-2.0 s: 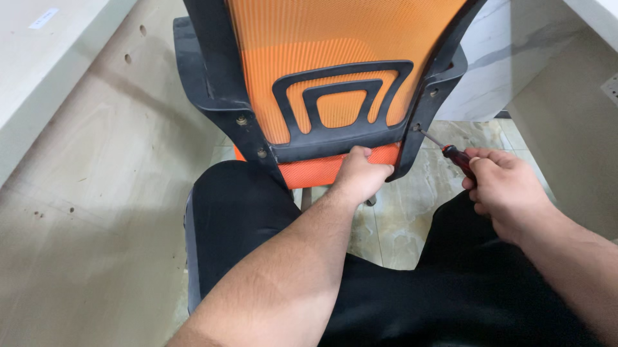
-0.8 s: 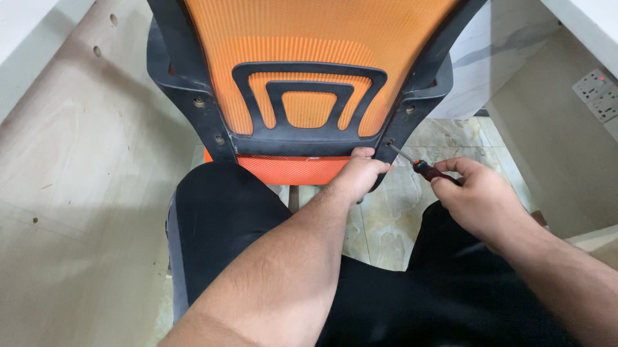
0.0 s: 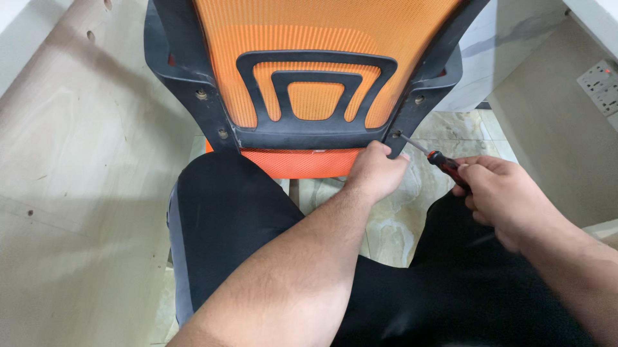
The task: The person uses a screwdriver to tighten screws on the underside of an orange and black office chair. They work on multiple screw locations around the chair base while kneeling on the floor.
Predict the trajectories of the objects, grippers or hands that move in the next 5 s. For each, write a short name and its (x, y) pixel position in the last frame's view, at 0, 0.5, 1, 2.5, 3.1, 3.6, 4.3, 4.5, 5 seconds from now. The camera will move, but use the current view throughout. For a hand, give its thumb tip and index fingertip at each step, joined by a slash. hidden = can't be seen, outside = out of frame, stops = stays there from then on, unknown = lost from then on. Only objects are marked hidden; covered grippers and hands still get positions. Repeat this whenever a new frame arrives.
red and black screwdriver: (441, 162) (427, 171) (426, 172) (429, 164) (425, 174) (429, 169) (424, 175) (428, 175) (427, 171)
left hand: (406, 156)/(384, 149) (425, 157)/(427, 174) (426, 158)/(427, 172) (404, 154)/(386, 158) (421, 161)/(423, 178) (425, 157)/(422, 172) (420, 158)/(425, 170) (427, 163)/(429, 179) (427, 165)/(426, 180)
right hand: (466, 171)/(452, 173) (434, 185)/(439, 177) (433, 180)/(429, 186) (435, 184)/(435, 160) (433, 197)/(445, 176) (436, 192)/(445, 166) (442, 177)/(428, 188) (436, 199)/(444, 180) (433, 195)/(441, 171)

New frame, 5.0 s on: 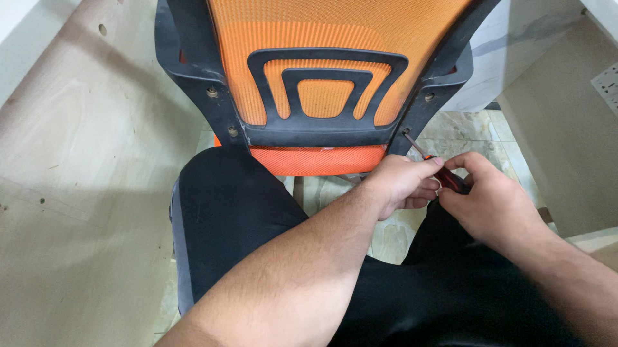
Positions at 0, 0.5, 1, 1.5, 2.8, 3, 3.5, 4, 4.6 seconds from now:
right hand: (444, 194)/(453, 169) (444, 198)/(454, 169) (447, 199)/(453, 183) (448, 192)/(452, 176) (448, 184)/(459, 169) (443, 180)/(437, 180) (448, 193)/(453, 176) (448, 189)/(454, 163) (445, 197)/(454, 169)

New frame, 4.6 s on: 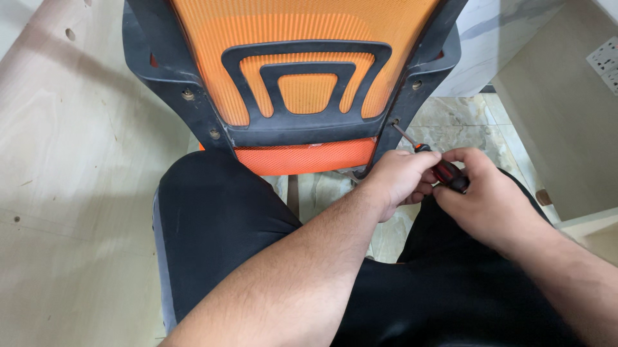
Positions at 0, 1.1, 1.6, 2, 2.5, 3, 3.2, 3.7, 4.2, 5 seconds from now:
left hand: (438, 154)/(438, 169) (435, 151)/(438, 168) (434, 147)/(438, 163) (431, 145)/(438, 161) (431, 149)/(434, 163) (433, 144)/(436, 163) (434, 146)/(435, 168) (437, 150)/(437, 170) (437, 146)/(438, 165) (428, 146)/(438, 165)
right hand: (443, 192)/(451, 162) (445, 167)/(434, 167) (455, 166)/(444, 167) (451, 157)/(435, 170) (461, 153)/(441, 164) (454, 164)/(438, 176) (443, 181)/(450, 154) (446, 187)/(457, 164) (446, 184)/(455, 159) (444, 181)/(445, 153)

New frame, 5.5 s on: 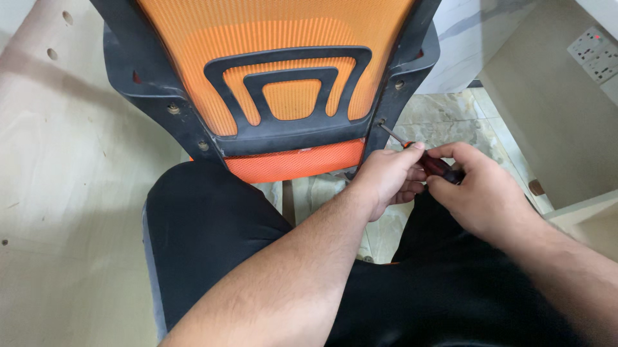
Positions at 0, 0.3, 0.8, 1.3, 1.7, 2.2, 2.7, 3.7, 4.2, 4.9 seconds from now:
red and black screwdriver: (423, 157) (419, 157) (420, 157) (423, 157) (420, 155) (424, 156) (425, 154) (425, 154) (447, 131) (437, 134)
left hand: (418, 146)/(423, 167) (415, 148)/(425, 165) (416, 147)/(425, 166) (420, 148)/(422, 167) (413, 149)/(423, 165) (420, 146)/(425, 167) (419, 144)/(422, 165) (423, 145)/(425, 162) (397, 149)/(389, 153) (391, 161)/(363, 153)
right hand: (431, 181)/(434, 156) (432, 167)/(425, 166) (430, 177)/(438, 157) (433, 186)/(443, 162) (433, 165)/(428, 160) (437, 184)/(438, 165) (437, 178)/(438, 152) (430, 177)/(433, 161) (479, 143)/(463, 140) (452, 154)/(452, 140)

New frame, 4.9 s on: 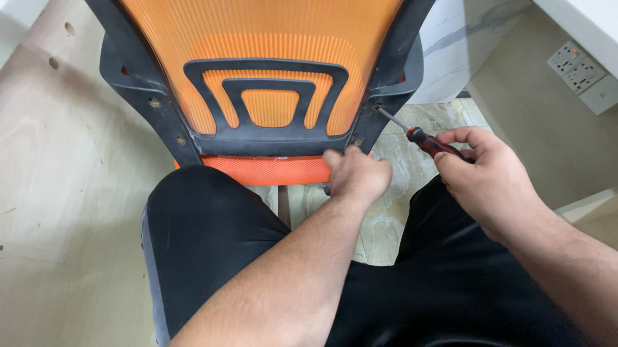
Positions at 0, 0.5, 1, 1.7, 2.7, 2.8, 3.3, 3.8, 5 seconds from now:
left hand: (381, 166)/(355, 158) (402, 125)/(410, 134) (409, 123)/(410, 140) (412, 128)/(416, 145) (413, 132)/(416, 139) (415, 134)/(419, 142) (412, 132)/(417, 138) (423, 147)/(415, 138) (370, 169)/(352, 159)
right hand: (437, 158)/(438, 145) (439, 152)/(429, 149) (427, 167)/(440, 141) (432, 164)/(437, 148) (434, 157)/(424, 165) (426, 151)/(431, 148) (442, 147)/(428, 152) (425, 153)/(429, 144) (440, 154)/(438, 141)

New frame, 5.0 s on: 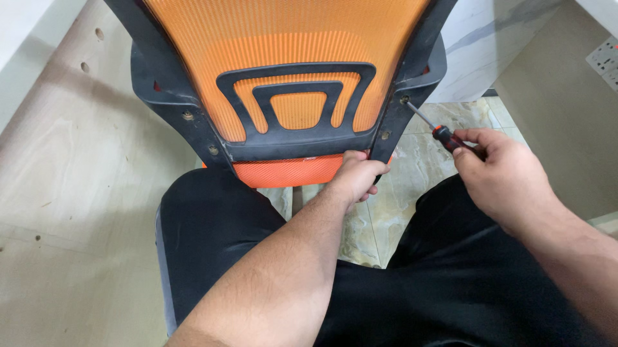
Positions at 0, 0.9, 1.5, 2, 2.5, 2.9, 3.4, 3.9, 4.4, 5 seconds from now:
red and black screwdriver: (445, 137) (443, 141) (437, 149) (442, 148) (440, 148) (439, 147) (442, 145) (442, 149) (443, 151) (444, 154)
left hand: (386, 169)/(369, 159) (387, 157)/(368, 157) (438, 122)/(444, 145) (440, 134)/(447, 148) (438, 133)/(444, 150) (440, 136)/(441, 153) (446, 140)/(442, 160) (449, 139)/(440, 166) (448, 142)/(442, 164) (443, 138)/(445, 157)
right hand: (458, 154)/(456, 141) (461, 157)/(463, 144) (463, 150)/(451, 163) (460, 149)/(444, 163) (453, 153)/(446, 153) (454, 155)/(445, 156) (464, 167)/(468, 167) (446, 174)/(469, 167) (449, 175)/(463, 168) (459, 155)/(444, 173)

